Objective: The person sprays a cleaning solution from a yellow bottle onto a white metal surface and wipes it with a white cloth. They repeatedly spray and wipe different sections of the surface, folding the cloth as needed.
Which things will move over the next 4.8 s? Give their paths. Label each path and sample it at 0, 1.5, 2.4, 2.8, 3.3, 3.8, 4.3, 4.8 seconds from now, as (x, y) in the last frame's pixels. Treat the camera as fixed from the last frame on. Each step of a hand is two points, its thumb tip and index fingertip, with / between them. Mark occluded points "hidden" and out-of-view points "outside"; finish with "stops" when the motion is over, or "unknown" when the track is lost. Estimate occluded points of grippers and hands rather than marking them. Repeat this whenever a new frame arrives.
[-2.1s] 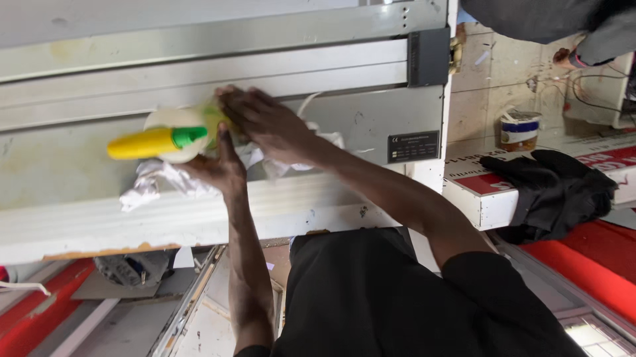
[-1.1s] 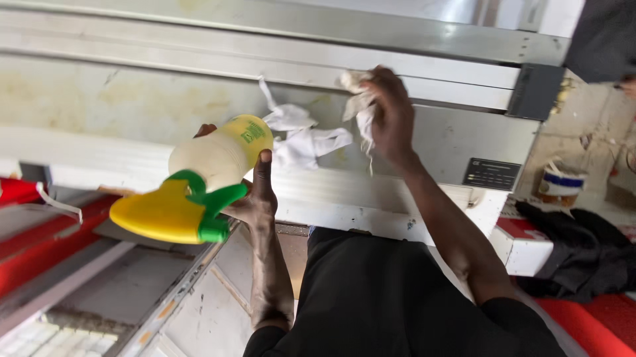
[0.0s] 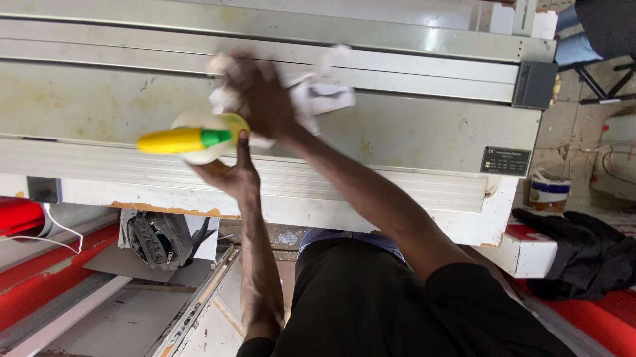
spray bottle with yellow and green head: (201, 137) (297, 134) (443, 159) (461, 165) (461, 165) (426, 258) (327, 274) (260, 297)
white cloth: (278, 91) (526, 114) (449, 154) (452, 177) (492, 173) (475, 227) (458, 222) (332, 221)
left hand: (246, 139)/(184, 143) (297, 120)/(244, 112) (430, 135)/(377, 125) (471, 192)/(420, 163) (488, 135)/(399, 114) (422, 230)/(410, 220) (321, 256)/(310, 249) (258, 276)/(251, 275)
right hand: (218, 116)/(213, 82) (526, 88)/(524, 98) (453, 156)/(443, 146) (446, 187)/(437, 168) (483, 166)/(487, 125) (466, 255)/(463, 238) (426, 238)/(439, 212) (296, 232)/(284, 214)

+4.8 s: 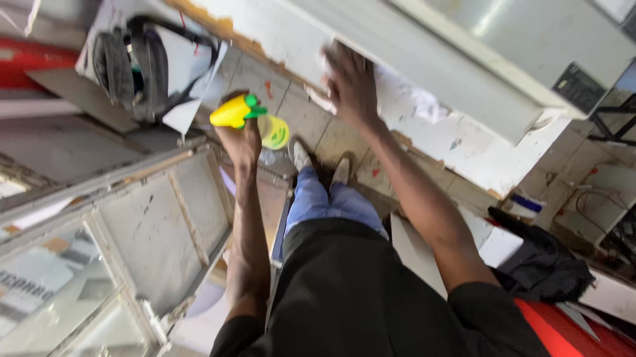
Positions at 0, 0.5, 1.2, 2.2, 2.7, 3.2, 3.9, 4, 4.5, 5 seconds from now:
spray bottle with yellow and green head: (256, 124) (241, 123) (116, 67) (73, 86) (81, 73) (49, 68) (222, 76) (240, 79) (372, 117) (493, 157)
white cloth: (368, 81) (469, 150) (231, 2) outside outside (184, 25) (337, 60) (359, 92) (540, 162) (576, 142)
left hand: (260, 104)/(252, 101) (243, 107)/(239, 102) (118, 52)/(115, 47) (65, 72)/(72, 74) (84, 56)/(77, 55) (47, 55)/(37, 53) (229, 66)/(222, 59) (247, 75)/(244, 58) (383, 118)/(384, 112) (503, 176)/(504, 168)
right hand: (321, 78)/(318, 48) (454, 125)/(491, 110) (213, 25)/(194, 1) outside outside outside (316, 44)/(323, 20) (372, 88)/(378, 64) (503, 170)/(543, 166) (556, 147)/(599, 140)

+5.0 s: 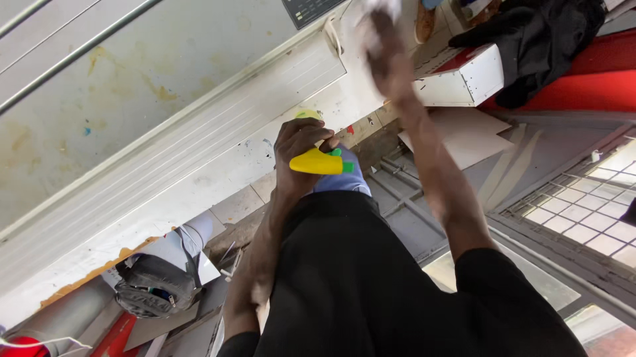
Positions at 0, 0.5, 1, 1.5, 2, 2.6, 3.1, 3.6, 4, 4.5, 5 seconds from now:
spray bottle with yellow and green head: (314, 147) (326, 121) (327, 111) (324, 113) (329, 115) (320, 113) (322, 113) (322, 113) (322, 113) (273, 170) (225, 196)
white cloth: (368, 25) outside (361, 40) (366, 20) (349, 96) outside outside outside outside (262, 125) (258, 103)
long grey metal bending machine: (139, 84) (139, 84) (139, 84) (139, 84) (139, 84) (139, 84) (214, 104) (220, 46) (244, 8) stops
left hand: (339, 142)/(332, 140) (338, 109)/(331, 110) (324, 97)/(318, 100) (323, 97)/(316, 102) (326, 99)/(321, 105) (352, 90)/(304, 152) (324, 72)/(319, 79) outside/(334, 18) (370, 60)/(366, 67) (265, 181)/(250, 178) (239, 169)/(207, 210)
right hand: (364, 42)/(376, 5) (355, 2)/outside (375, 73)/(359, 59) (370, 46)/(352, 26) (365, 114)/(345, 108) (390, 13)/outside (358, 4)/outside outside outside (272, 147)/(242, 140) unknown

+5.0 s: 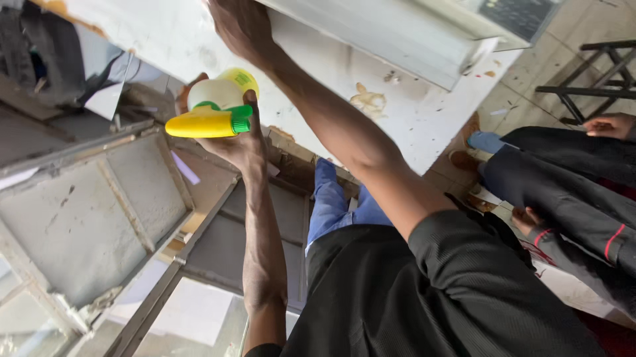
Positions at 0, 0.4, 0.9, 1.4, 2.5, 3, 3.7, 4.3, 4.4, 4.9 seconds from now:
spray bottle with yellow and green head: (219, 102) (292, 104) (298, 109) (322, 108) (426, 129) (437, 133) (436, 137) (442, 131) (441, 137) (435, 119)
white cloth: (330, 77) (343, 64) (331, 98) (519, 134) (488, 76) (588, 20) (625, 27) (616, 14) (564, 50) (567, 35)
left hand: (257, 101)/(190, 93) (322, 111)/(269, 87) (331, 100)/(267, 86) (355, 104)/(298, 85) (448, 147)/(419, 117) (462, 146)/(427, 118) (459, 148)/(426, 122) (467, 147)/(431, 119) (466, 147)/(430, 119) (465, 135)/(443, 103)

